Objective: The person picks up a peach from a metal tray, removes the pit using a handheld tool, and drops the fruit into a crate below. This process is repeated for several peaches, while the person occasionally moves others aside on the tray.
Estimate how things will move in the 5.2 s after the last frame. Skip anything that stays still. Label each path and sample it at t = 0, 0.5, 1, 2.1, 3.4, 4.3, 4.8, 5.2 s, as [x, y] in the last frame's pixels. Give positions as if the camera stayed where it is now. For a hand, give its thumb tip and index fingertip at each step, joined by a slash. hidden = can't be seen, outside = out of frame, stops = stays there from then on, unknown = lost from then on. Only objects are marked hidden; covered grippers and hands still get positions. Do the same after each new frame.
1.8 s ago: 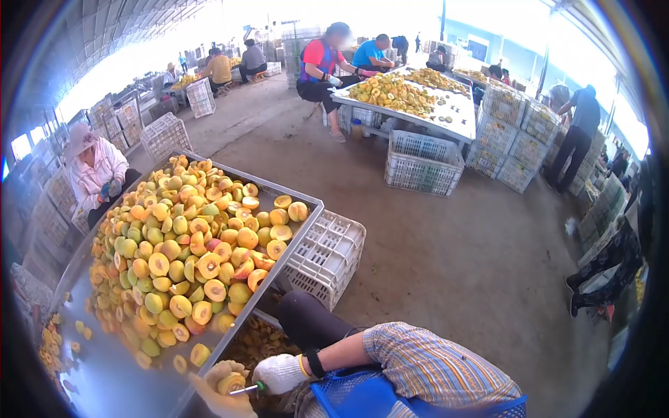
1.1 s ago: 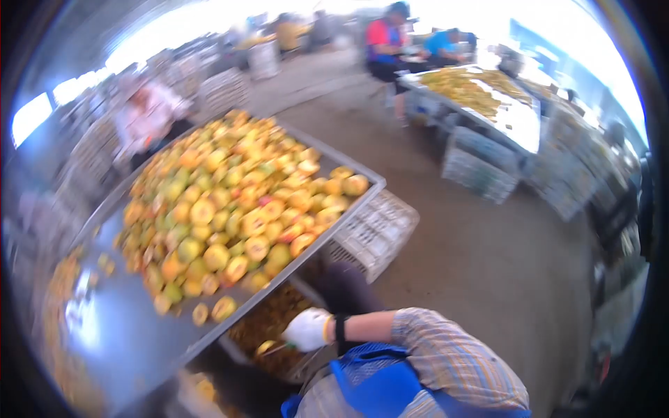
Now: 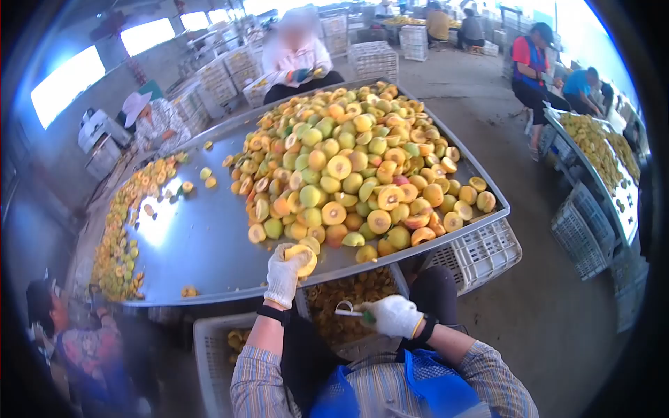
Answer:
green-handled pitting tool: [356, 313] [350, 317] [355, 325] [362, 308] [358, 313] [358, 311] [357, 328] [356, 320]
yellow peach half: [301, 259] [324, 304] [339, 316] hidden hidden hidden hidden hidden
green-skinned peach half: [353, 239] [353, 239] [353, 239] [353, 239] [343, 300] [344, 301] [346, 317] [345, 311]
left hand: [307, 254]/[302, 249] [297, 298]/[312, 287] [320, 303]/[334, 295] [252, 314]/[242, 308] [314, 293]/[339, 283] [317, 293]/[339, 285] [329, 303]/[343, 300] [319, 292]/[348, 302]
right hand: [365, 322]/[360, 312] [346, 328]/[350, 313] [353, 337]/[355, 326] [377, 312]/[379, 310] [358, 325]/[358, 305] [361, 321]/[363, 314] [362, 333]/[366, 330] [362, 326]/[362, 321]

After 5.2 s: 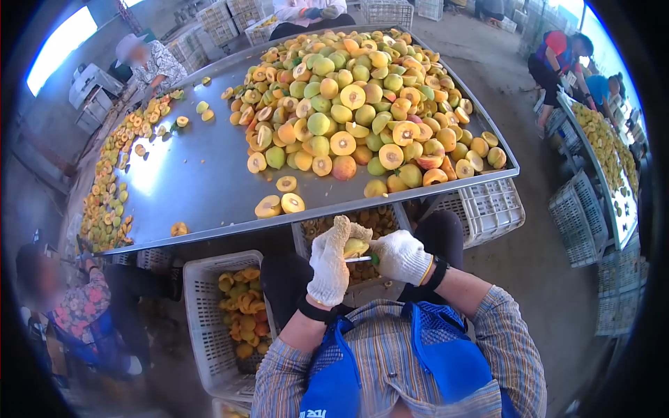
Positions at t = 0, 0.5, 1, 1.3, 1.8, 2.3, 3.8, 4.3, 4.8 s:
green-handled pitting tool: [365, 259] [366, 278] [363, 265] [364, 263] [365, 242] [369, 247] [369, 254] [371, 266] [364, 270]
red-blushed peach half: [344, 168] [344, 168] [344, 168] [346, 162] [314, 179] [347, 229] [358, 242] [364, 248] [366, 253]
left hand: [332, 220]/[362, 234] [333, 208]/[359, 260] [273, 232]/[262, 233] [362, 174]/[351, 156] [298, 173]/[314, 165] [324, 226]/[341, 206] [325, 220]/[352, 222] [341, 218]/[363, 227] [361, 222]/[374, 237]
right hand: [371, 267]/[370, 260] [365, 305]/[354, 296] [379, 267]/[380, 265] [379, 264]/[383, 263] [369, 255]/[367, 243] [364, 259]/[367, 239] [369, 265]/[377, 259] [369, 281]/[369, 277] [365, 281]/[368, 271]

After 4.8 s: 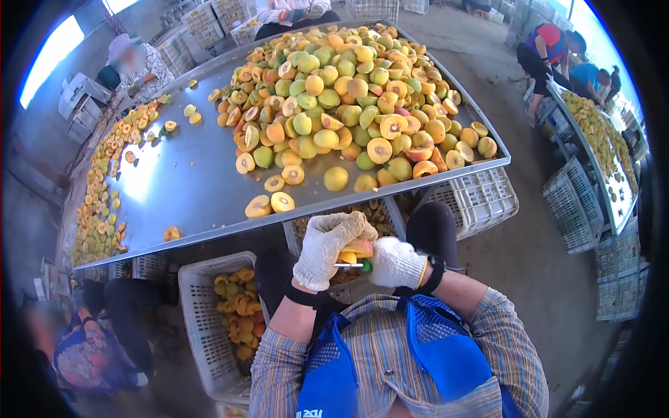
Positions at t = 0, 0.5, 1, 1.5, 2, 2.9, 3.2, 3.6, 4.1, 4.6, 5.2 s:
green-handled pitting tool: [356, 265] [342, 266] [351, 263] [355, 233] [360, 244] [359, 244] [359, 252] [358, 259] [362, 278] [354, 264] [354, 271]
red-blushed peach half: [356, 249] [267, 248] hidden hidden hidden hidden hidden hidden hidden hidden hidden
yellow peach half: [336, 179] [336, 179] [338, 175] [308, 201] [342, 230] [344, 229] [353, 237] [350, 235] [349, 257] hidden hidden
left hand: [349, 217]/[364, 233] [238, 232]/[257, 232] [346, 187]/[332, 168] [288, 180]/[309, 171] [318, 223]/[336, 205] [317, 197]/[347, 206] [333, 201]/[358, 223] [307, 202]/[348, 219] [314, 203]/[355, 244] [289, 216]/[275, 208] [435, 168]/[434, 152]
right hand: [359, 277]/[361, 266] [360, 268]/[359, 267] [369, 263]/[370, 260] [357, 245]/[353, 230] [356, 257]/[360, 240] [363, 254]/[368, 247] [365, 257]/[365, 252] [353, 271]/[355, 265] [353, 297]/[344, 288] [373, 267]/[374, 266] [374, 276]/[373, 272]

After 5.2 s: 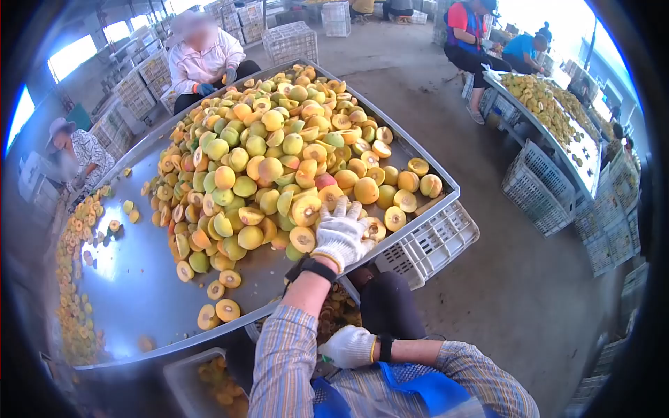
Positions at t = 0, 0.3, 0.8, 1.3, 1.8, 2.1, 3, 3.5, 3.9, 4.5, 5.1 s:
green-handled pitting tool: [313, 361] [313, 364] [316, 364] [319, 365] [280, 354] [265, 385] [301, 350] [299, 373] [292, 373] [306, 350] [286, 360]
orange peach half: [366, 233] [366, 233] [367, 231] [319, 237] [213, 364] [215, 366] [288, 343] [290, 350] [246, 342] hidden hidden
yellow peach half: hidden hidden hidden hidden [233, 295] [233, 295] [233, 295] [233, 295] [233, 295] [229, 275] [228, 348]
left hand: [371, 241]/[367, 221] [322, 272]/[318, 257] [376, 230]/[355, 224] [328, 240]/[326, 232] [172, 376]/[188, 364] [177, 377]/[196, 367] [266, 365]/[261, 343] [240, 357]/[275, 360] [206, 350]/[228, 344] [240, 286]/[231, 269] [201, 338]/[217, 323]
right hand: [334, 360]/[332, 355] [334, 360]/[332, 356] [335, 367]/[335, 361] [330, 368]/[332, 362] [281, 370]/[280, 351] [270, 398]/[259, 378] [314, 355]/[308, 349] [306, 390]/[309, 384] [304, 388]/[303, 383] [321, 350]/[324, 345] [290, 372]/[277, 350]

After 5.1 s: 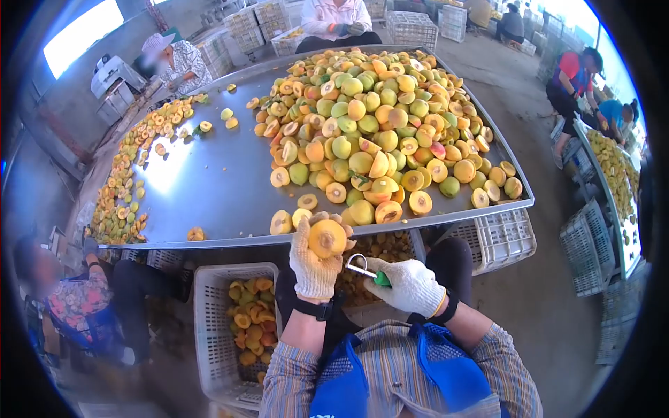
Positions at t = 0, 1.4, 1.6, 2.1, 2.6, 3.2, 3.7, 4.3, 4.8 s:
green-handled pitting tool: [370, 274] [372, 285] [376, 279] [377, 289] [373, 295] [369, 293] [381, 275] [381, 276] [368, 275]
yellow peach half: [327, 238] [365, 269] [363, 266] [371, 277] [364, 279] [367, 281] [276, 281] hidden hidden
yellow peach half: [362, 212] [362, 212] [362, 212] [362, 212] [362, 212] [362, 212] [362, 212] [353, 202] [328, 245]
left hand: [300, 223]/[322, 215] [333, 247]/[365, 247] [322, 242]/[362, 244] [355, 243]/[379, 260] [347, 243]/[373, 269] [361, 243]/[376, 269] [270, 250]/[268, 252] [361, 219]/[350, 200] [296, 227]/[332, 224]
right hand: [369, 286]/[365, 262] [374, 295]/[372, 288] [383, 285]/[381, 279] [379, 301]/[378, 294] [367, 328]/[358, 320] [371, 311]/[373, 305] [397, 284]/[398, 281] [395, 280]/[393, 275] [369, 286]/[363, 263]

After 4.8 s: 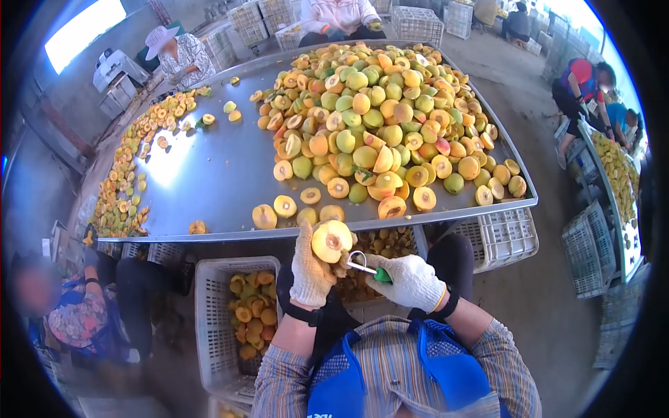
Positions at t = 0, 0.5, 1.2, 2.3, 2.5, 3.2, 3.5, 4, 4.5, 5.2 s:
green-handled pitting tool: [371, 271] [380, 276] [382, 289] [376, 289] [372, 288] [398, 264] [401, 260] [416, 249] [386, 266] [391, 284]
yellow peach half: [331, 240] [361, 265] [377, 274] [374, 268] [367, 257] hidden hidden hidden hidden hidden
orange peach half: [392, 208] [392, 208] [392, 208] [392, 208] [392, 208] [392, 208] [392, 208] [359, 200] [364, 256] [381, 268]
left hand: [299, 222]/[335, 219] [332, 240]/[366, 242] [370, 246]/[383, 261] [367, 238]/[382, 253] [343, 227]/[365, 237] [267, 267]/[259, 258] [383, 216]/[371, 199] [346, 193]/[360, 188] [339, 242]/[360, 231] [366, 245]/[381, 243]
right hand: [371, 282]/[367, 258] [382, 284]/[386, 268] [388, 297]/[387, 292] [370, 316]/[363, 313] [371, 301]/[368, 294] [402, 274]/[408, 268] [404, 272]/[408, 260] [407, 261]/[410, 251] [388, 278]/[393, 263] [394, 296]/[396, 292]

